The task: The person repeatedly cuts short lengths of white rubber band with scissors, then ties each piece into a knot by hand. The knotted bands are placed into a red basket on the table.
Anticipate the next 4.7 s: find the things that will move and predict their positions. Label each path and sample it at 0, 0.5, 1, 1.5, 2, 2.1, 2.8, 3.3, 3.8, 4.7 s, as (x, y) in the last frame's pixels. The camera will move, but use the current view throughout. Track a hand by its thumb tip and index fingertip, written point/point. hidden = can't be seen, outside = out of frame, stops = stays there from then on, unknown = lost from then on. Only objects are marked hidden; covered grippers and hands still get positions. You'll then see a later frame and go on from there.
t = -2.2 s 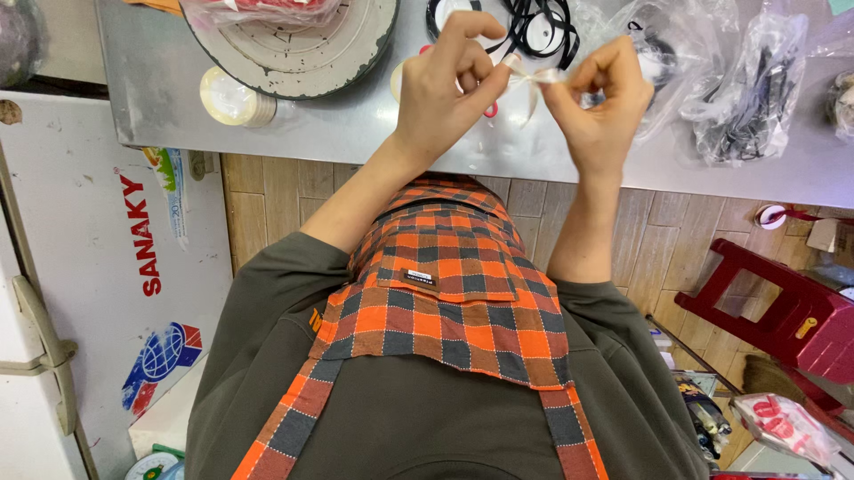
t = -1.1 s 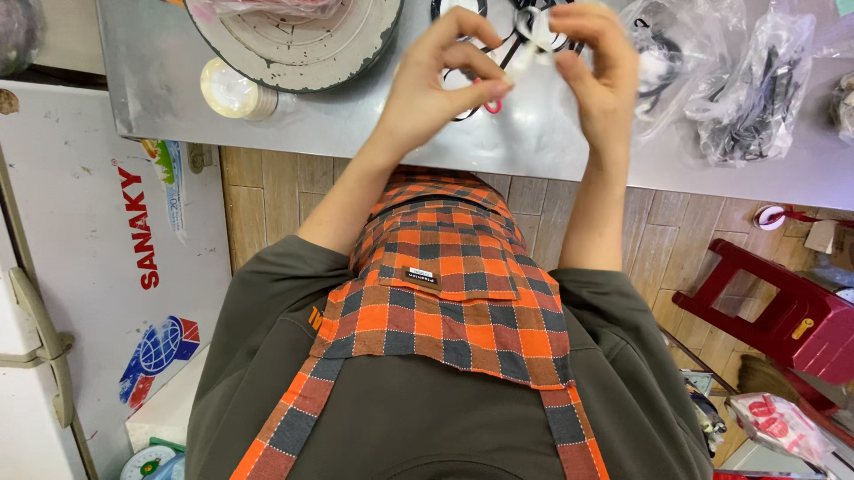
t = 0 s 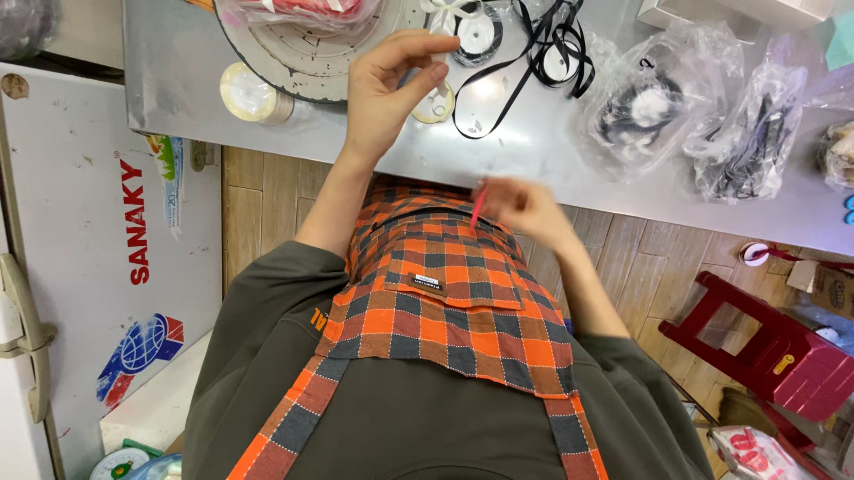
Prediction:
red-handled scissors: (478, 207) (516, 177) (510, 161) (510, 166) (503, 166) (502, 167) (499, 166) (525, 151) (524, 142) (522, 155)
white ribbon piece: (447, 11) (491, 36) (513, 63) (513, 66) (511, 70) (510, 70) (506, 78) hidden hidden hidden
left hand: (444, 71)/(448, 45) (479, 111)/(494, 63) (486, 133)/(507, 94) (488, 138)/(509, 98) (483, 140)/(503, 102) (481, 141)/(503, 101) (483, 146)/(504, 104) (396, 12)/(391, 13) (429, 76)/(417, 33) (484, 93)/(482, 102)
right hand: (496, 212)/(482, 181) (511, 210)/(503, 164) (507, 200)/(496, 156) (510, 208)/(496, 169) (503, 210)/(494, 174) (508, 212)/(492, 174) (497, 205)/(493, 177) (513, 177)/(521, 157) (528, 163)/(560, 120) (704, 120)/(633, 61)

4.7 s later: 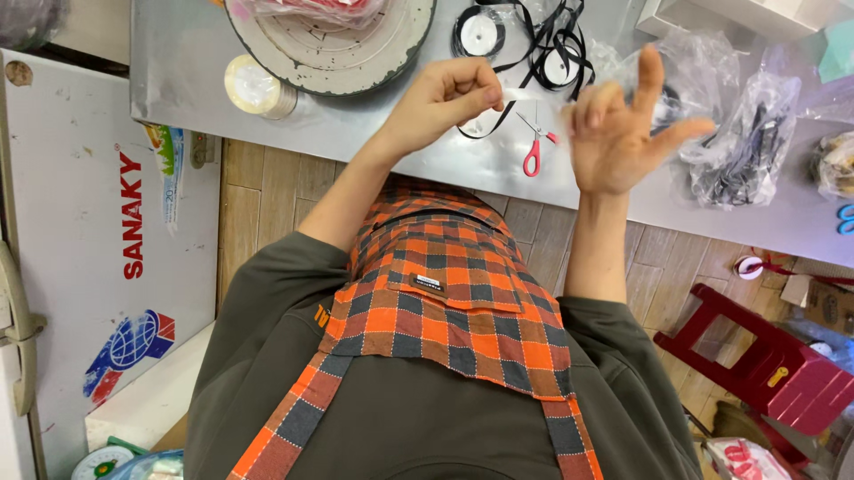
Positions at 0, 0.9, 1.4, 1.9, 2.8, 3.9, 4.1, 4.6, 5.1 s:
white ribbon piece: (531, 97) (571, 136) (557, 112) (550, 116) (546, 114) (569, 104) (548, 105) (548, 94) (532, 88)
left hand: (495, 95)/(493, 104) (515, 145)/(510, 145) (538, 111)/(547, 105) (544, 132)/(558, 106) (532, 139)/(551, 111) (543, 119)/(546, 84) (539, 104)/(544, 90) (525, 84)/(517, 45) (545, 119)/(523, 48)
right hand: (712, 127)/(644, 67) (651, 140)/(622, 142) (566, 129)/(567, 109) (559, 106)/(548, 111) (543, 120)/(542, 118) (573, 97)/(589, 98) (550, 106)/(567, 102) (586, 106)/(594, 103) (547, 148)/(571, 75)

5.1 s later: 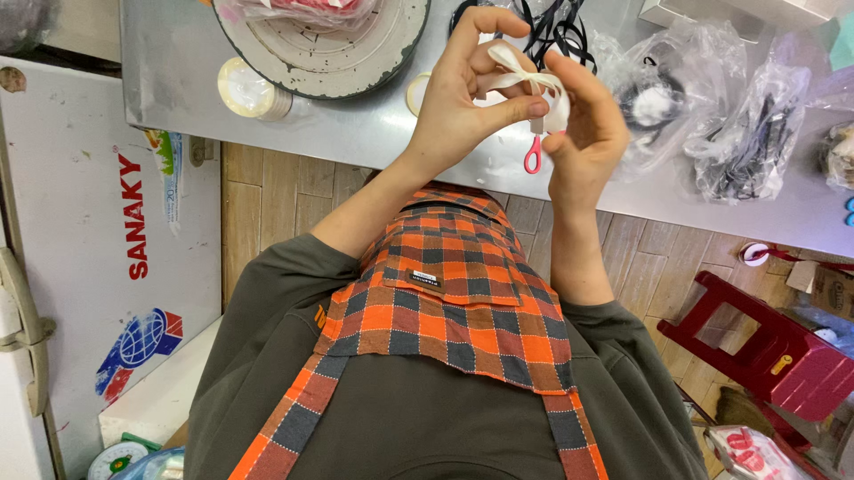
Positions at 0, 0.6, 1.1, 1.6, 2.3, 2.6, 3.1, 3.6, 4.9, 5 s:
white ribbon piece: (528, 80) (546, 96) (562, 97) (582, 99) (541, 112) (536, 117) (548, 112) (541, 107) (546, 104) (548, 104)
left hand: (542, 112)/(519, 39) (532, 108)/(524, 54) (539, 128)/(534, 50) (536, 132)/(553, 66) (533, 86)/(527, 88) (531, 84)/(525, 86) (540, 94)/(548, 78) (522, 89)/(524, 72) (534, 91)/(532, 81) (532, 91)/(531, 79)
right hand: (545, 142)/(569, 66) (554, 98)/(556, 93) (564, 101)/(564, 106) (584, 103)/(591, 108) (539, 122)/(559, 106) (549, 115)/(561, 106) (575, 92)/(569, 85) (580, 104)/(584, 79) (556, 89)/(563, 83) (560, 84)/(571, 78)

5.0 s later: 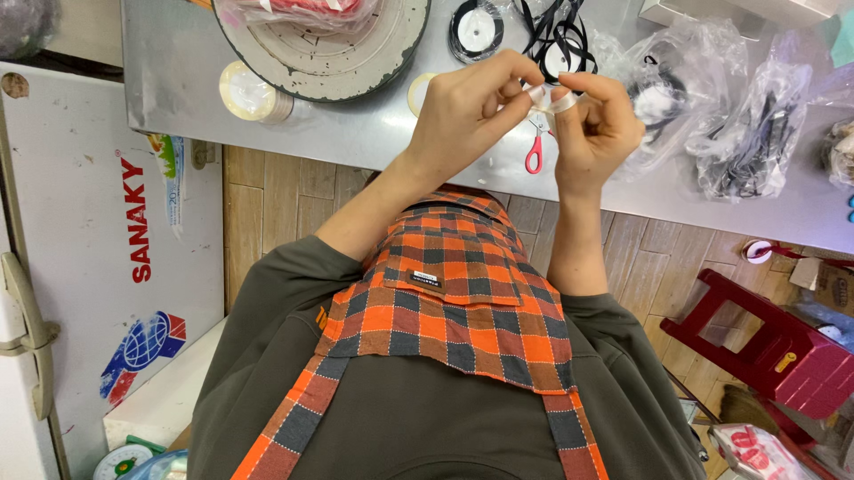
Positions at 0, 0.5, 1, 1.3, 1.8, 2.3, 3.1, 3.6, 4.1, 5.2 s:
white ribbon piece: (547, 104) (546, 95) (543, 98) (556, 109) (587, 84) (560, 95) (557, 47) (544, 38) (551, 52) hidden
left hand: (530, 91)/(529, 79) (520, 78)/(502, 76) (525, 82)/(514, 35) (538, 100)/(535, 33) (550, 126)/(559, 72) (535, 101)/(524, 76) (530, 93)/(548, 67) (516, 123)/(540, 68) (515, 140)/(546, 81) (468, 106)/(460, 54)
right hand: (559, 84)/(569, 77) (567, 91)/(588, 104) (559, 89)/(587, 87) (594, 145)/(588, 82) (593, 87)/(598, 79) (563, 116)/(593, 84) (543, 163)/(554, 147) (548, 205)/(530, 153) (538, 196)/(526, 157) (493, 144)/(506, 111)

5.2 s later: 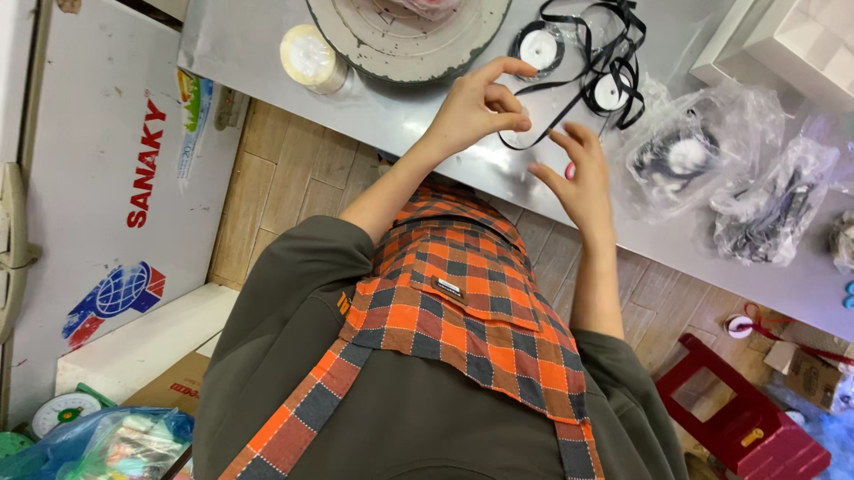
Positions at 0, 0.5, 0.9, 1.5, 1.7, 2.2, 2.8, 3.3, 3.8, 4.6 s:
white ribbon piece: hidden (599, 113) (562, 162) (626, 146) (605, 132) (619, 128) (610, 140) (612, 142) (613, 161) (617, 142)
left hand: (528, 126)/(532, 75) (561, 123)/(555, 127) (565, 143)/(548, 144) (573, 136)/(558, 143) (578, 114)/(573, 126) (602, 127)/(613, 119) (596, 152)/(625, 133) (599, 142)/(609, 116) (601, 160)/(591, 134) (583, 110)/(579, 102)
right hand: (537, 167)/(557, 139) (628, 102)/(620, 108) (566, 158)/(564, 154) (714, 158)/(699, 153) (669, 154)/(656, 142) (630, 140)/(620, 132) (612, 143)/(602, 138) (621, 142)/(610, 138) (612, 158)/(635, 159) (669, 175)/(678, 172)

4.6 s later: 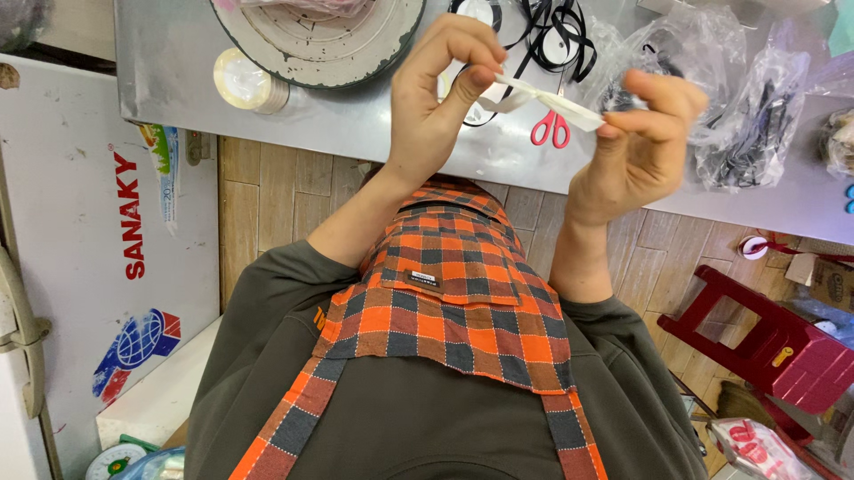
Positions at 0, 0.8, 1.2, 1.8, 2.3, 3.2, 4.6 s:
white ribbon piece: (540, 97) (543, 86) (539, 98) (530, 117) (522, 103) (547, 125) (579, 105)
left hand: (495, 73)/(492, 65) (533, 108)/(507, 40) (511, 82)/(530, 48) (510, 78)/(504, 68) (501, 66)/(495, 58) (530, 100)/(529, 87) (528, 127)/(520, 66)
right hand: (600, 120)/(612, 114) (555, 136)/(574, 83) (539, 99)/(549, 93) (547, 128)/(568, 104) (551, 111)/(559, 107) (583, 104)/(583, 97) (622, 77)/(637, 62)

